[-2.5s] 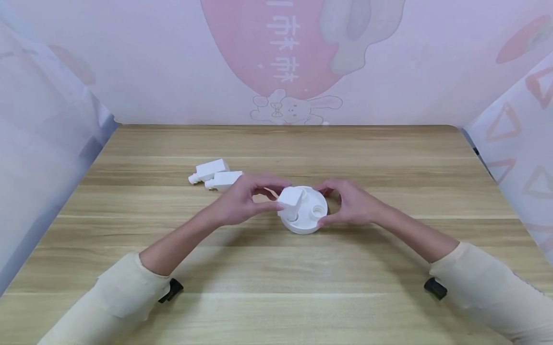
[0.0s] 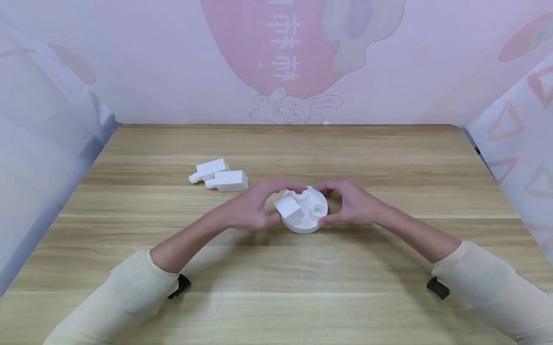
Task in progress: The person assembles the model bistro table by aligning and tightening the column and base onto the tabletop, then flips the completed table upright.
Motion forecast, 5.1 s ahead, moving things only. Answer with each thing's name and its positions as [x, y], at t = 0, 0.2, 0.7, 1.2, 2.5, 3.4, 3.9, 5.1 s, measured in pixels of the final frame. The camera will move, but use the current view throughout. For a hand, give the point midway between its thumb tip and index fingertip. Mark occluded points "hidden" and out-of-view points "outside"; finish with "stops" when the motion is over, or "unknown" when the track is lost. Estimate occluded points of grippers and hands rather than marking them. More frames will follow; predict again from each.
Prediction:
left hand: [283, 202] [282, 206] [279, 202] [278, 199] [292, 203] [286, 212] [280, 210] [279, 212]

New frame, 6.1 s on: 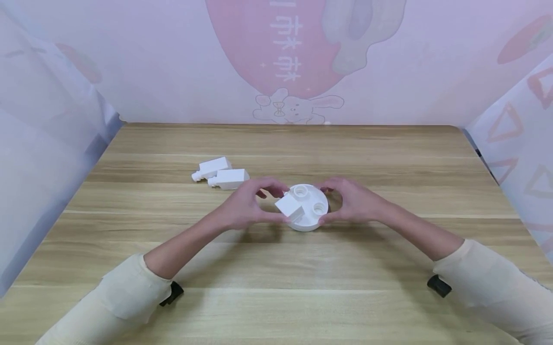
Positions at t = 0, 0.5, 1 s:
left hand: [277, 206] [240, 179] [231, 175]
right hand: [306, 203] [283, 211] [279, 209]

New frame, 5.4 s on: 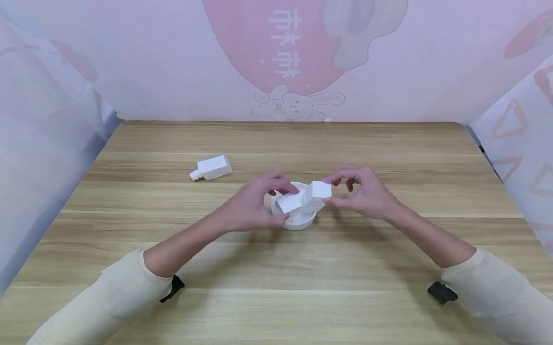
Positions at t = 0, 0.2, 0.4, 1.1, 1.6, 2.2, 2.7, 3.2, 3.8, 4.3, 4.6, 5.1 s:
left hand: [283, 206] [278, 204] [274, 205] [270, 203] [273, 196] [276, 194] [281, 195] [283, 202] [283, 206] [279, 210] [277, 211] [272, 210]

